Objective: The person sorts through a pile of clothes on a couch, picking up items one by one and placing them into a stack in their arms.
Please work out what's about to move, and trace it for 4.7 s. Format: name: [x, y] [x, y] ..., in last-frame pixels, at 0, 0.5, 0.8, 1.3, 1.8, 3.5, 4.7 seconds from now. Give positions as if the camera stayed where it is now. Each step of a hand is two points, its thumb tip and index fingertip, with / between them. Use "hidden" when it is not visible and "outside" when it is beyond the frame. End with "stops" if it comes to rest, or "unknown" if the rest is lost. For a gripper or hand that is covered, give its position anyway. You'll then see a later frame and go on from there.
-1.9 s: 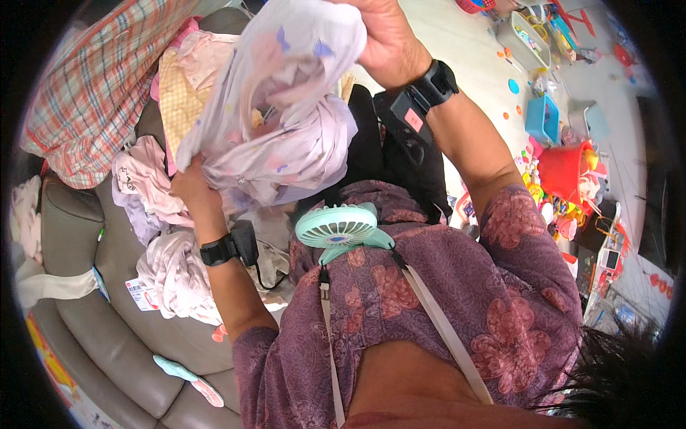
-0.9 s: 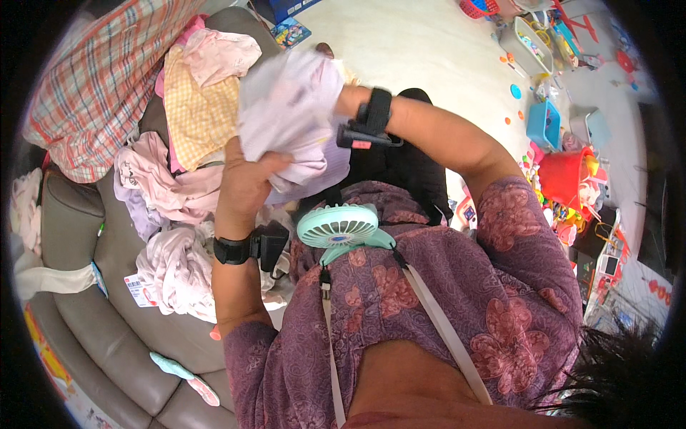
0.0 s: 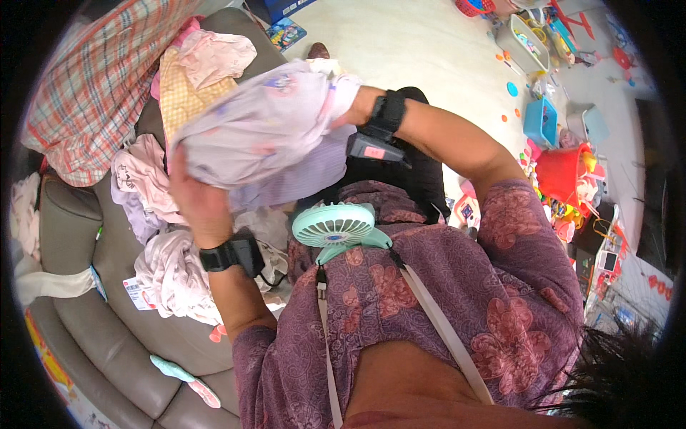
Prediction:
pale lilac printed garment: [260, 123] [241, 140] [244, 137] [260, 149] [242, 150] [260, 151] [284, 173]
small pale pink garment: [214, 57] [214, 57] [214, 57] [214, 57] [214, 57] [214, 57] [237, 53]
left hand: [190, 154]/[197, 135] [190, 144]/[165, 144] [216, 174]/[201, 154] [225, 227]/[222, 219] [181, 235]/[178, 215] [235, 198]/[227, 178] [275, 141]/[264, 106]
right hand: [307, 127]/[283, 103] [246, 104]/[232, 91] [241, 59]/[227, 52] [308, 119]/[312, 118] [277, 75]/[278, 70] [308, 145]/[316, 145] [304, 143]/[294, 140]

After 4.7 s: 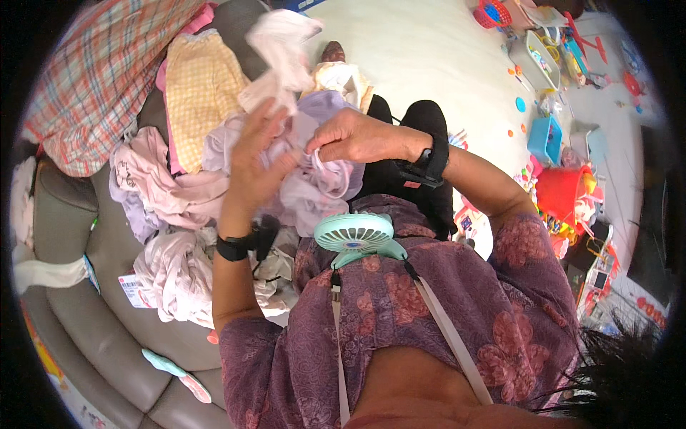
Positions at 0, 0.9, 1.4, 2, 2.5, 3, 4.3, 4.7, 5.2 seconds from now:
pale lilac printed garment: [298, 180] [191, 235] [203, 256] [213, 249] [220, 255] [220, 255] [201, 327] [192, 259] [216, 217]
lavender ribbed garment: [324, 107] [324, 107] [324, 107] [324, 107] [324, 107] [324, 107] [340, 99] [362, 77] [401, 36]
magenta garment: hidden hidden hidden hidden hidden hidden [299, 137] [296, 107] [332, 51]
small pale pink garment: [279, 59] [314, 122] [289, 145] [296, 116] [297, 114] [290, 114] [369, 120] hidden hidden
yellow gingham garment: [341, 82] [341, 82] [341, 82] [341, 82] [341, 82] [341, 82] [328, 173] [338, 108] [338, 108]
left hand: [296, 151]/[286, 111] [131, 275]/[123, 245] [155, 290]/[120, 272] [169, 273]/[150, 275] [174, 249]/[141, 246] [209, 116]/[176, 119] [158, 341]/[171, 344] [173, 274]/[161, 265] [162, 239]/[137, 218]
right hand: [325, 155]/[314, 149] [318, 106]/[311, 89] [309, 160]/[287, 126] [314, 169]/[297, 150] [315, 169]/[299, 150] [315, 171]/[298, 152] [314, 61]/[303, 65] outside outside

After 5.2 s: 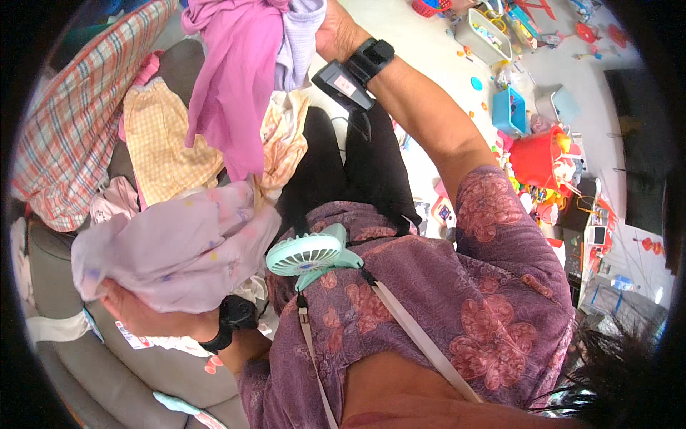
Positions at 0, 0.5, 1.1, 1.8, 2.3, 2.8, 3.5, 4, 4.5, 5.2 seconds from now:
pale lilac printed garment: [177, 249] [227, 235] stops
lavender ribbed garment: [298, 45] [249, 76] [208, 179] [214, 185] [205, 187] [249, 163] stops
magenta garment: [234, 80] [200, 78] [146, 201] [305, 179] [290, 192] [290, 192] [290, 192] [290, 192] [290, 192] [304, 182]
small pale pink garment: hidden hidden [271, 70] [256, 127] [261, 148] [259, 142] [271, 134] [292, 138] [295, 120] [384, 130]
yellow gingham garment: [166, 145] [166, 145] [166, 145] [166, 145] [166, 145] [166, 145] [193, 137] [185, 160] [193, 151] [195, 195]
bright pink garment: [124, 197] [124, 197] [124, 197] [124, 197] [124, 197] [124, 197] [183, 119] [228, 111] [137, 132] [198, 117]
left hand: [122, 265]/[105, 254] [249, 150]/[193, 129] [186, 196]/[196, 186] [285, 196]/[273, 177] [245, 190]/[237, 181] [159, 149]/[134, 158] [221, 161]/[221, 139] [251, 166]/[225, 142] [152, 173]/[149, 171] [284, 188]/[269, 145]
right hand: outside [229, 54]/[221, 63] [280, 5]/[252, 15] [256, 149]/[241, 129] [283, 183]/[257, 165] [282, 183]/[258, 168] [252, 117]/[249, 121] [269, 128]/[261, 125] [275, 88]/[263, 82] [335, 161]/[316, 143]

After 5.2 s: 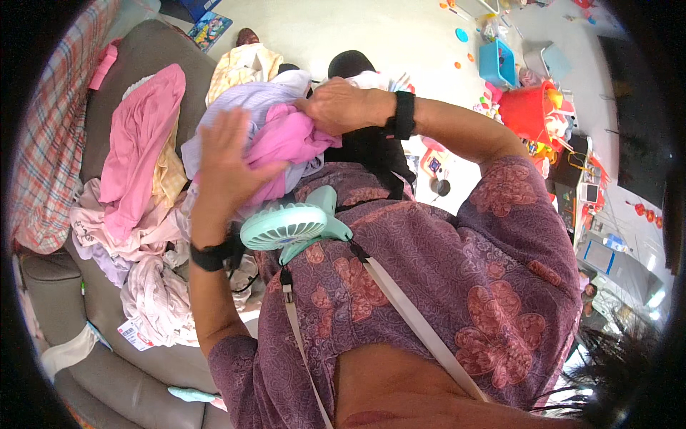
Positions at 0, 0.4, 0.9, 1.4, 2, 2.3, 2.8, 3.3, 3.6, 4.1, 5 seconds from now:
pale lilac printed garment: [210, 211] [210, 211] [260, 144] [255, 152] [195, 222] [195, 222] [195, 222] [195, 222] [195, 222] [248, 155] [189, 171]
lavender ribbed garment: [244, 113] [191, 114] [156, 140] [177, 131] [175, 134] [184, 123] stops
magenta garment: [284, 145] [159, 138] [173, 175] [159, 164] [227, 126] [232, 138] [232, 139] [227, 146] [185, 95] [175, 141] [133, 136]
small pale pink garment: [370, 82] [338, 41] [349, 122] [328, 127] [293, 136] [303, 139] [304, 144] [302, 141] [247, 120] [315, 136] [236, 154]
yellow gingham garment: [168, 172] [168, 172] [168, 172] [168, 172] [168, 172] [168, 172] [146, 162] [131, 202] stops
yellow gingham garment: [244, 66] [244, 66] [244, 66] [244, 66] [244, 66] [244, 66] [244, 66] [244, 66] [244, 66] [244, 66] [230, 76]
bright pink garment: [139, 145] [139, 145] [139, 145] [139, 145] [139, 145] [140, 134] [98, 149] [87, 225] [95, 221] stops
left hand: [263, 154]/[241, 110] [158, 156]/[155, 146] [117, 202]/[114, 188] [122, 186]/[115, 174] [244, 155]/[232, 132] [158, 127]/[127, 123] [105, 177]/[104, 171] [108, 216]/[83, 237] [211, 131]/[173, 113] [156, 147]/[141, 118] [176, 161]/[155, 151]
right hand: [317, 119]/[295, 101] [329, 3]/outside [312, 106]/[299, 74] [291, 111]/[290, 102] [246, 116]/[246, 78] [255, 121]/[260, 89] [265, 126]/[265, 104] [264, 116]/[256, 99] [204, 98]/[185, 76] [263, 126]/[284, 109] [194, 146]/[179, 136]

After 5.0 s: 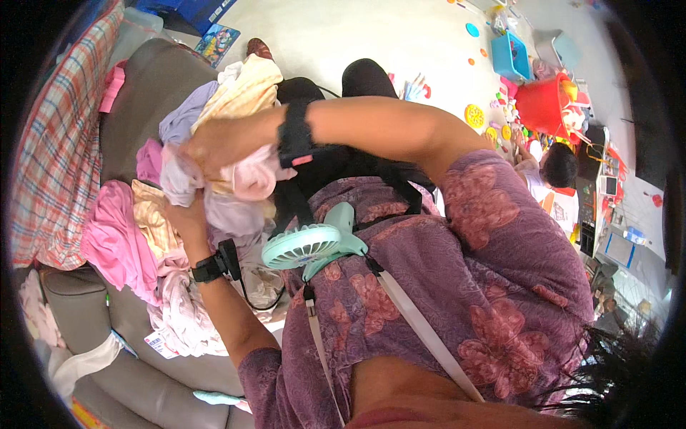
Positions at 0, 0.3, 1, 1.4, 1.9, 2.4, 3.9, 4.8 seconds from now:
pale lilac printed garment: [209, 193] [184, 216] [196, 195] [192, 180] [192, 180] [192, 180] [233, 150] [231, 200]
lavender ribbed garment: [187, 114] [159, 126] [123, 178] [130, 165] [130, 165] [130, 165] [150, 131] [151, 148]
magenta garment: [150, 161] [147, 166] [140, 182] [135, 194] [145, 215] [145, 215] [165, 177] [157, 184]
small pale pink garment: [255, 175] [322, 110] [293, 109] [342, 58] [272, 160] [267, 180] [319, 130] [327, 36]
yellow gingham garment: [241, 94] [206, 136] [178, 141] [160, 134] [160, 134] [160, 134] [193, 101] [195, 120]
white garment: hidden hidden [249, 234] [249, 234] [253, 237] [268, 211] [295, 160] [289, 57]
left hand: [195, 182]/[173, 174] [159, 184]/[146, 178] [151, 197]/[135, 197] [171, 200]/[142, 194] [238, 250]/[227, 233] [258, 189]/[270, 194] [204, 146]/[166, 134] [197, 170]/[155, 171]
right hand: [212, 171]/[196, 161] [287, 93]/[278, 77] [274, 84]/[262, 84] outside [261, 137]/[250, 134] [253, 178]/[241, 166] [291, 142]/[292, 140] [289, 24]/[293, 35]

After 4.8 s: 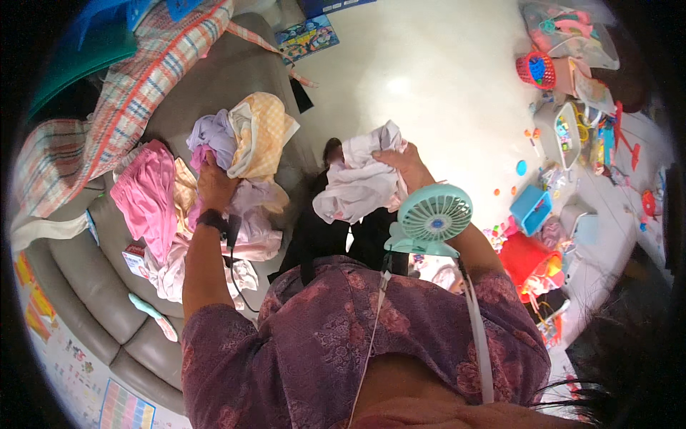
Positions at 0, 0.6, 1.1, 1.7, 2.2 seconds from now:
pale lilac printed garment: [252, 204] [276, 329] [377, 323] [333, 353] [253, 337]
lavender ribbed garment: [212, 134] [178, 242] [271, 262] [235, 336] hidden
small pale pink garment: [394, 182] [472, 99] outside [282, 164] [220, 214]
yellow gingham garment: [260, 134] [235, 264] [332, 240] [260, 311] [174, 312]
white garment: [359, 177] [413, 100] outside [317, 198] [233, 236]
left hand: [240, 173]/[206, 150] [233, 306]/[220, 269] [340, 315]/[310, 294] [286, 363]/[272, 342] [208, 355]/[211, 341]
right hand: [379, 150]/[376, 151] [446, 52]/[430, 56] outside [276, 140]/[258, 139] [199, 200]/[202, 197]

